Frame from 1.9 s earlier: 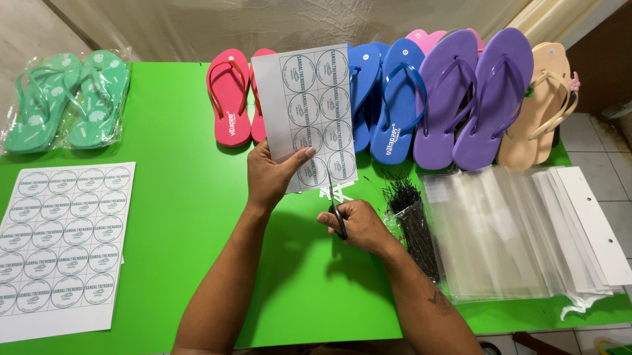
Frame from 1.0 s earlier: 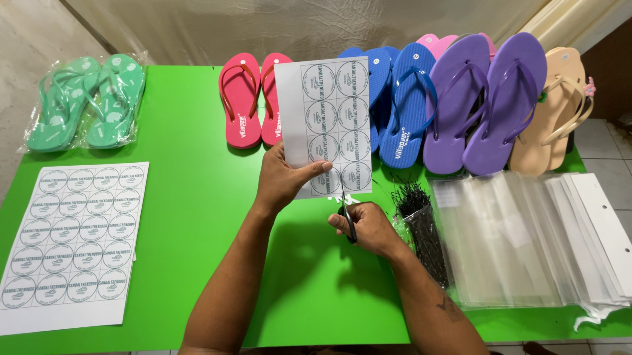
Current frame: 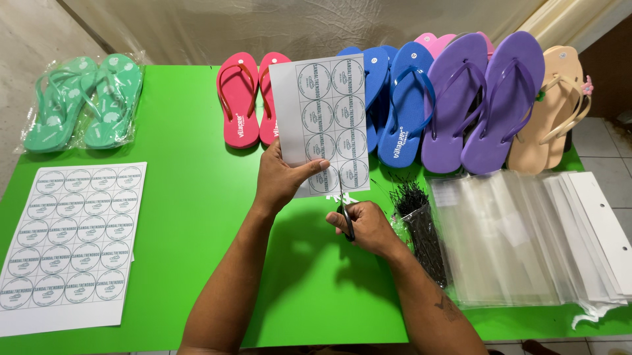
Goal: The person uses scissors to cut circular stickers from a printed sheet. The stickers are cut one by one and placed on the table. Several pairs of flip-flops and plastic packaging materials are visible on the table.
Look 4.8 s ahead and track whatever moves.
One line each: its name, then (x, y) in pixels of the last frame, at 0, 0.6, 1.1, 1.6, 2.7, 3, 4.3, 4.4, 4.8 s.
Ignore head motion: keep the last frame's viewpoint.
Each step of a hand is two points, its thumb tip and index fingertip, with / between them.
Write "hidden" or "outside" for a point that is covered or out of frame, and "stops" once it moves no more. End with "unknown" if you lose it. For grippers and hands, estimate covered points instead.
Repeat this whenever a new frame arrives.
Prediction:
printed sheet of round stickers (cut piece): (321, 124) (319, 124) (323, 130) (326, 134) (323, 134) (321, 136) (318, 152) stops
left hand: (325, 162)/(311, 139) (325, 164)/(313, 141) (327, 167)/(317, 148) stops

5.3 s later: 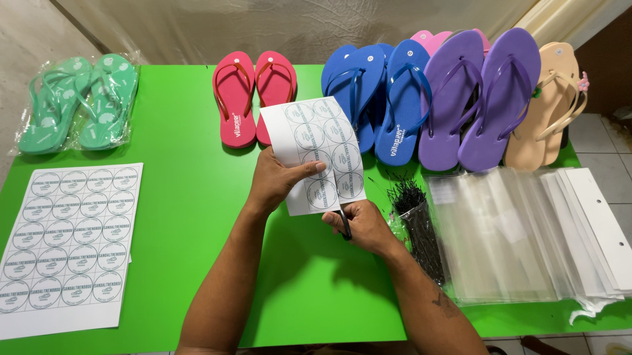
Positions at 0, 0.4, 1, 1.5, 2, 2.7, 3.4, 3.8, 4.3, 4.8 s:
left hand: (322, 167)/(317, 150) (325, 170)/(320, 153) (326, 171)/(321, 154) (325, 170)/(320, 153) (312, 158)/(304, 140) (321, 166)/(316, 151) stops

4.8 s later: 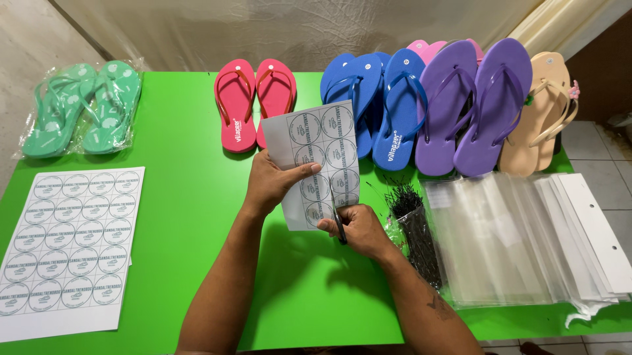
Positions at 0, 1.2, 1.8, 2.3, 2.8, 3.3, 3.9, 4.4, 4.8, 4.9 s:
printed sheet of round stickers (cut piece): (312, 164) (320, 168) (319, 168) (317, 169) (319, 177) stops

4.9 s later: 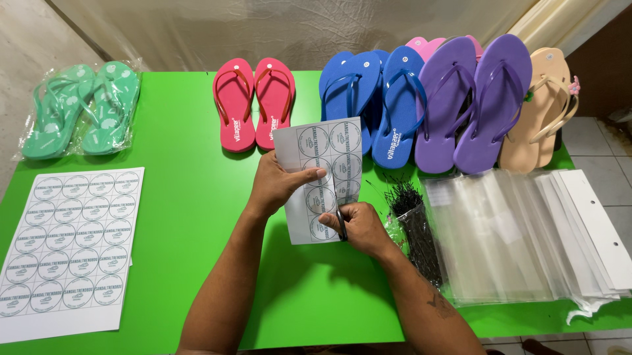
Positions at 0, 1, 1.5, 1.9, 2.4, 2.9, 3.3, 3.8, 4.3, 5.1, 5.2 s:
printed sheet of round stickers (cut piece): (318, 178) (321, 188) (321, 188) (320, 187) (320, 187) (319, 187) (316, 188) (321, 197) stops

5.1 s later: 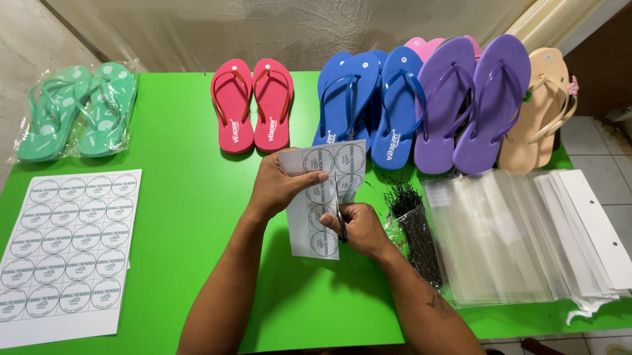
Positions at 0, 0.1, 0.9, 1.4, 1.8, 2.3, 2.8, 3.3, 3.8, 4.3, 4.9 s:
printed sheet of round stickers (cut piece): (319, 197) (319, 197) (318, 198) (314, 203) (317, 208) (317, 209) (317, 207) (317, 207) (316, 207) (314, 208) (315, 215)

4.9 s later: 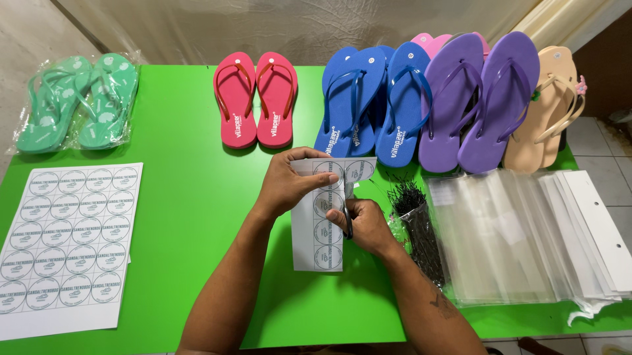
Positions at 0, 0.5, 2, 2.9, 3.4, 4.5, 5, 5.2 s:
left hand: (334, 179)/(330, 164) (333, 178)/(329, 163) (330, 166)/(328, 165) (335, 173)/(331, 173) stops

